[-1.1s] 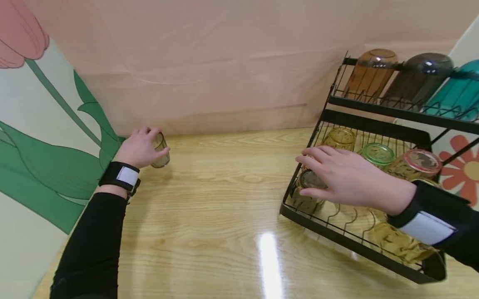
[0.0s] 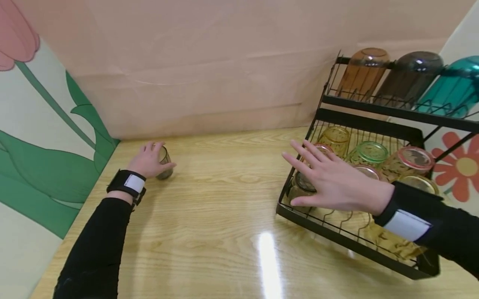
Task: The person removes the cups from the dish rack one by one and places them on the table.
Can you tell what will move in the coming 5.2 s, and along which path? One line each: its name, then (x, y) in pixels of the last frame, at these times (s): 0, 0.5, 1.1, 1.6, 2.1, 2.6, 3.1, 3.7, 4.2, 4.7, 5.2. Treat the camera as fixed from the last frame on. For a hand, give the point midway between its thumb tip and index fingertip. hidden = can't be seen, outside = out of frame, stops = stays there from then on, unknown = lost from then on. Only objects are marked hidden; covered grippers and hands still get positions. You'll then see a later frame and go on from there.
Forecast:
smoky gray glass cup: (302, 189) (302, 189) (302, 192) (301, 191) (301, 189) (305, 178) (295, 178) (260, 179) (248, 181) (247, 186) (243, 185)
left hand: (182, 153) (198, 150) (209, 159) (211, 163) (208, 161) (207, 160) (209, 153) (224, 151) (250, 155) (261, 165) (250, 169)
right hand: (302, 178) (297, 176) (304, 184) (302, 184) (302, 181) (306, 168) (296, 171) (264, 170) (256, 175) (253, 179) (262, 183)

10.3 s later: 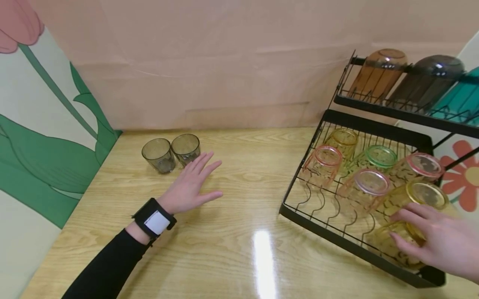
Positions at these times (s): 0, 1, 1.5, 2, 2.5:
yellow glass cup: (400, 242) (408, 215) (341, 194) (285, 181) (271, 189)
left hand: (233, 177) (232, 176) (246, 168) (243, 153) (277, 167)
right hand: (400, 230) (398, 200) (335, 186) (285, 175) (273, 183)

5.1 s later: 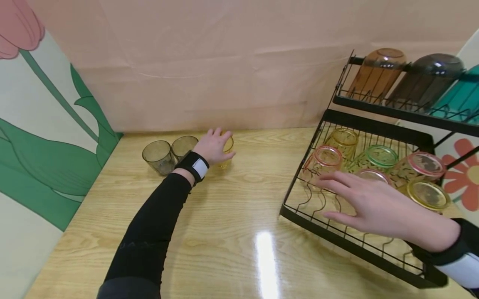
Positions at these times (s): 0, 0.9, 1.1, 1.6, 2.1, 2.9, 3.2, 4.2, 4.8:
yellow glass cup: (421, 198) (421, 198) (421, 198) (421, 198) (421, 198) (402, 201) (402, 200) (379, 181) (287, 181)
left hand: (246, 143) (242, 142) (247, 144) (254, 177) (248, 185) (250, 191) (250, 190) (250, 178) (246, 144)
right hand: (330, 199) (369, 194) (393, 184) (400, 188) (404, 195) (407, 190) (410, 187) (385, 167) (297, 173)

